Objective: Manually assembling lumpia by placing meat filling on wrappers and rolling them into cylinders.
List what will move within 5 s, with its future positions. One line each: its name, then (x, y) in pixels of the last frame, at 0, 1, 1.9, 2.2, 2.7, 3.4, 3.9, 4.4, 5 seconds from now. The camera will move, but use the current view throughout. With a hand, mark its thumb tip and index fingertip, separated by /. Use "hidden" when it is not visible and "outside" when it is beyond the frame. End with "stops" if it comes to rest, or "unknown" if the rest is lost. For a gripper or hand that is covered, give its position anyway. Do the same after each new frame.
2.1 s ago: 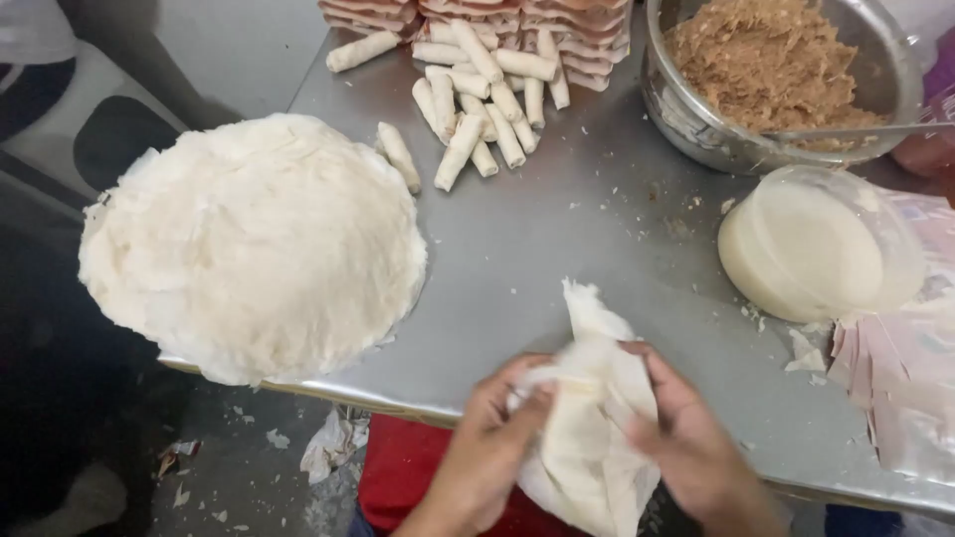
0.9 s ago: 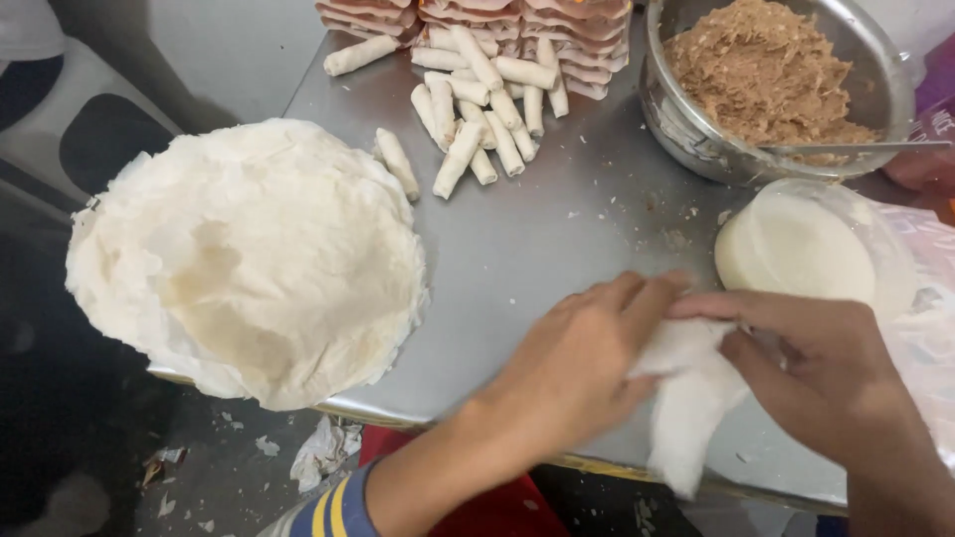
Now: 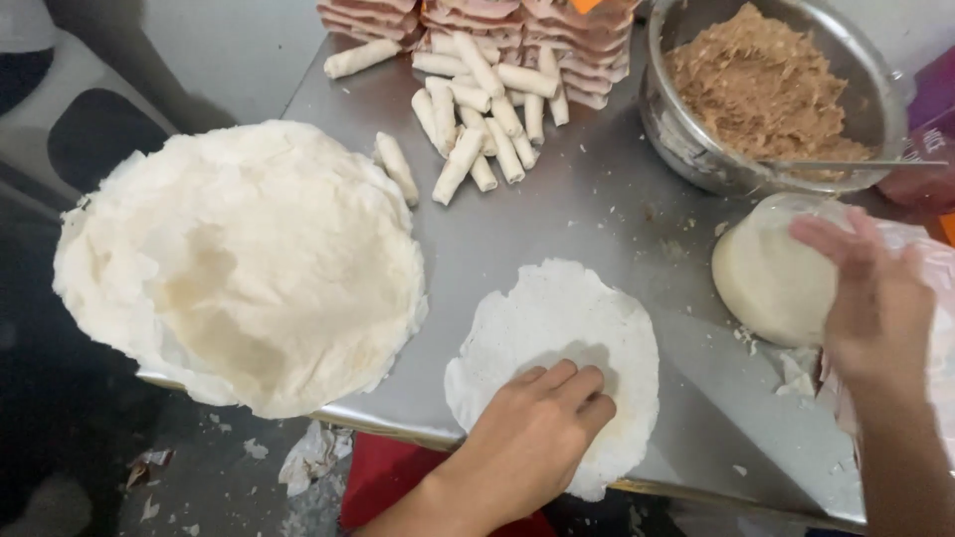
thin white lumpia wrapper: (555, 362) (553, 358) (553, 358) (553, 358) (553, 358) (560, 360) (558, 365) (555, 340) (554, 334)
metal fork: (843, 164) (793, 167) (679, 332) (671, 371) (613, 394) (862, 120) (843, 174) stops
left hand: (575, 420)/(588, 420) (585, 467)/(611, 420) (597, 439)/(572, 346) (558, 438)/(560, 363) (544, 434)/(521, 409) (548, 437)/(550, 427) (480, 426)/(501, 426) (534, 411)/(540, 409) (502, 398)/(515, 377)
right hand: (871, 245)/(789, 230) (776, 161)/(785, 179) (736, 328)/(709, 335) (693, 358)/(716, 386) (640, 396)/(647, 408) (806, 197)/(804, 178) (602, 489)/(595, 481) (578, 410)/(546, 401) (601, 405)/(582, 391)

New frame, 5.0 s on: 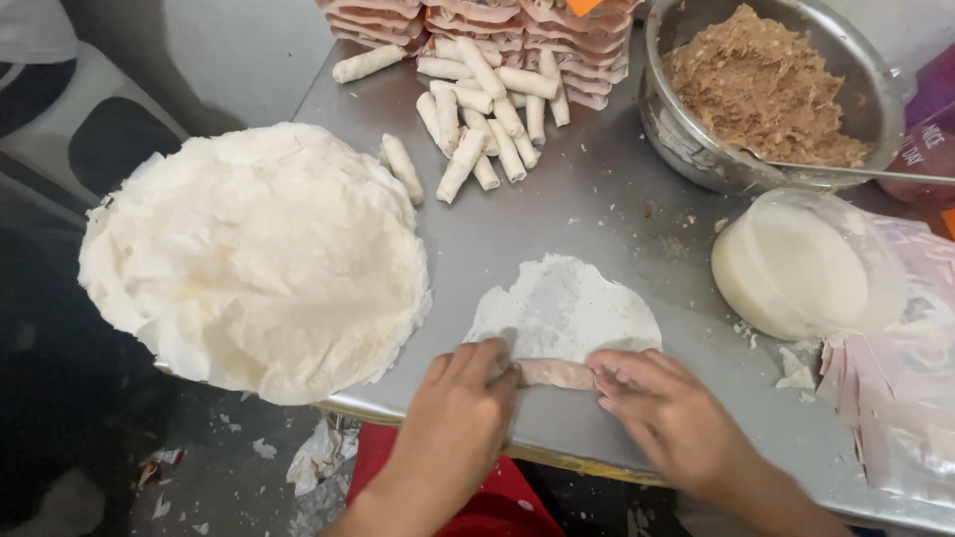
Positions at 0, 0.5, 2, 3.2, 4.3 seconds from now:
thin white lumpia wrapper: (560, 336) (554, 335) (555, 298) (510, 324) (426, 174)
left hand: (508, 399)/(521, 378) (547, 411)/(562, 350) (508, 311)/(531, 290) (614, 345)/(579, 272) (234, 255)/(226, 244)
right hand: (606, 406)/(587, 392) (589, 389)/(568, 375) (571, 308)/(574, 295) (607, 261)/(595, 240) (603, 299)/(574, 299)

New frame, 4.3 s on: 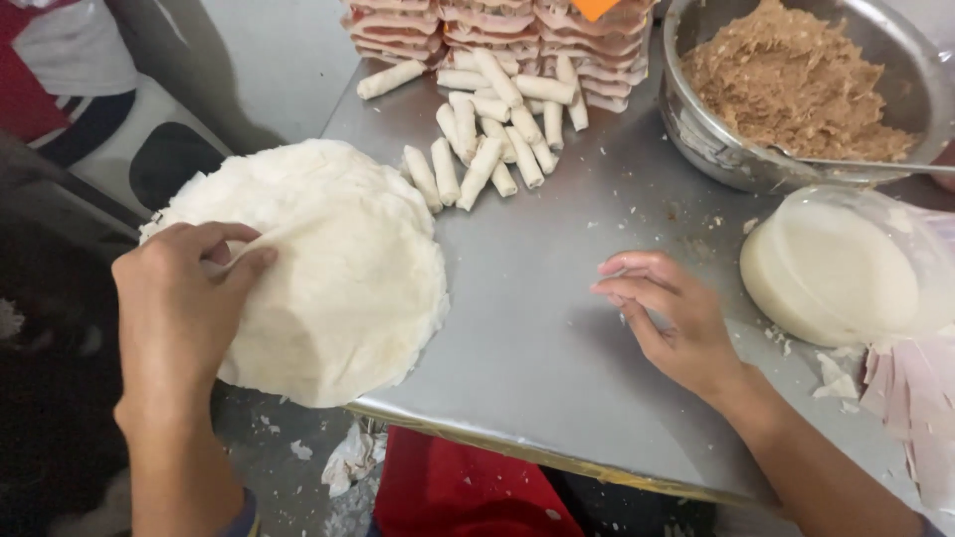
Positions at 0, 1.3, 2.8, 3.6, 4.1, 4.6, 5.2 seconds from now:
thin white lumpia wrapper: (321, 291) (618, 380) (674, 265) (579, 361) (583, 367) stops
metal fork: (865, 164) (865, 164) (865, 164) (865, 164) (865, 164) (842, 159) (809, 155)
left hand: (262, 255)/(255, 245) (583, 407)/(544, 324) (565, 274)/(592, 259) (610, 495)/(621, 412) (613, 504)/(660, 469) (632, 492)/(651, 455) (594, 522)/(631, 449)
right hand: (624, 294)/(593, 294) (605, 387)/(587, 385) (810, 291)/(823, 260) (580, 387)/(547, 336) (606, 299)/(583, 256) (839, 151)/(854, 155) (824, 160)/(812, 167)

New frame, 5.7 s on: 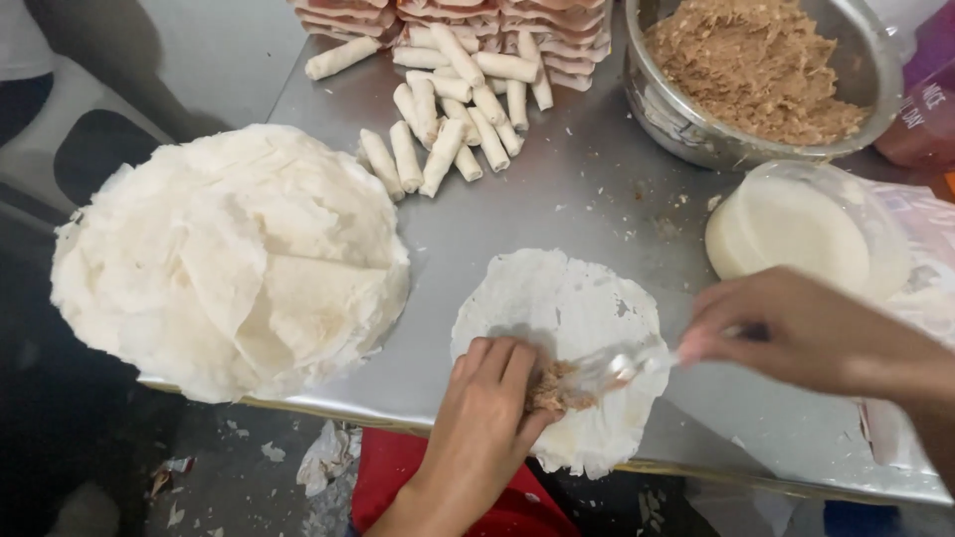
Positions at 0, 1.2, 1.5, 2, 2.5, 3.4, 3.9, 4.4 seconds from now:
thin white lumpia wrapper: (560, 352) (560, 352) (560, 352) (567, 332) (559, 329) (528, 310) (532, 314) (536, 299)
metal fork: (657, 359) (620, 373) (616, 373) (844, 71) (832, 138) stops
left hand: (556, 418)/(539, 376) (568, 414)/(557, 376) (566, 414)/(562, 371) (547, 353)/(564, 361) (539, 409)/(557, 388) (492, 389)/(497, 354) (516, 385)/(546, 362) (520, 326)/(527, 311)
right hand: (683, 350)/(680, 371) (639, 366)/(655, 405) (635, 365)/(653, 403) (842, 64)/(826, 72) (570, 397)/(564, 395) (616, 357)/(571, 362) (553, 363)/(529, 320) (543, 315)/(550, 320)

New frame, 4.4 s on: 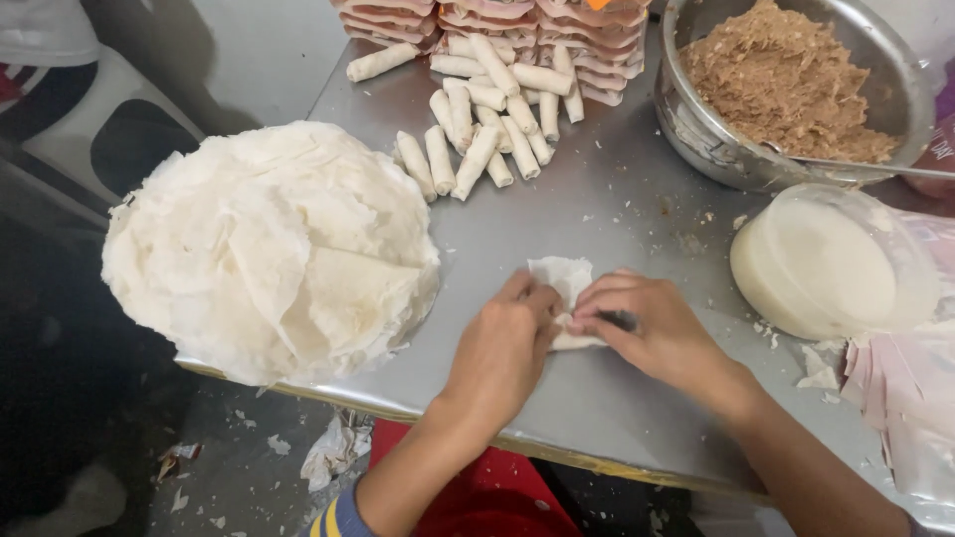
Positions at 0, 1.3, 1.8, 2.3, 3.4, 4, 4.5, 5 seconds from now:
thin white lumpia wrapper: (564, 306) (565, 276) (573, 242) (458, 120) (452, 144) stops
thin white lumpia wrapper: (309, 264) (309, 264) (309, 264) (309, 264) (595, 369) (553, 357) (552, 349) (565, 329)
left hand: (547, 332)/(554, 317) (522, 292)/(538, 274) (548, 258)/(562, 250) (459, 155)/(459, 113) (527, 284)/(522, 251) (642, 425)/(591, 316) (583, 373)/(546, 275) (581, 400)/(576, 367)
right hand: (570, 322)/(577, 327) (582, 289)/(582, 283) (591, 252)/(581, 238) (624, 222)/(610, 198) (683, 288)/(654, 280) (632, 365)/(611, 324) (602, 386)/(604, 374) (638, 358)/(619, 339)

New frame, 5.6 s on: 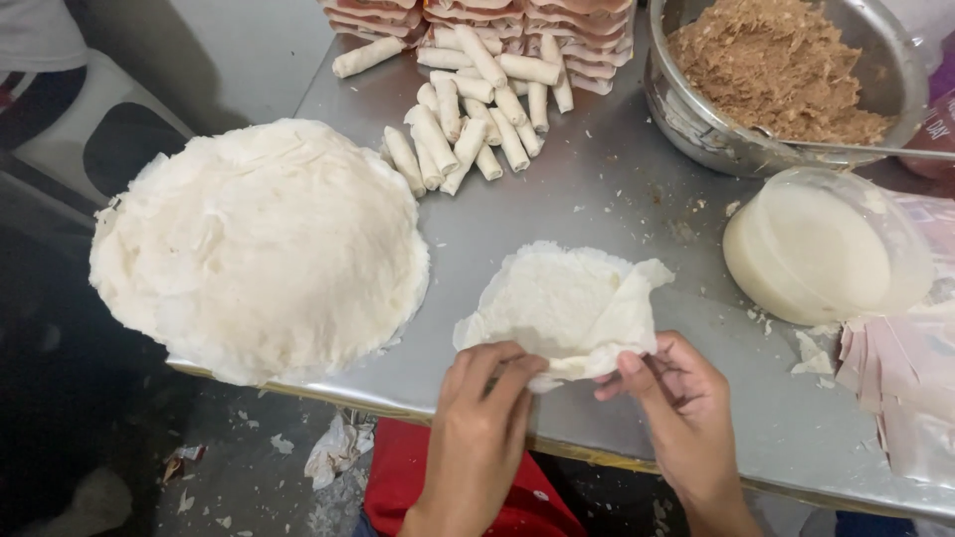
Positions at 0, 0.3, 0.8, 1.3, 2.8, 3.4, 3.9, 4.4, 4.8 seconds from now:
thin white lumpia wrapper: (564, 316) (572, 334) (577, 345) (577, 330) (581, 337) (558, 393) (568, 396) (570, 398) (574, 401)
left hand: (533, 392)/(541, 364) (503, 396)/(516, 420) (541, 419)/(545, 411) (554, 419)/(560, 415) (542, 408)/(546, 411) (529, 379)/(500, 350) (551, 407)/(537, 342) (551, 412)/(545, 339) (557, 424)/(551, 356)
right hand: (622, 360)/(605, 350) (645, 367)/(631, 373) (657, 516)/outside (557, 424)/(566, 421) (541, 423)/(586, 434) (626, 370)/(634, 387) (571, 382)/(561, 381) (573, 393)/(548, 386) (625, 354)/(607, 357)

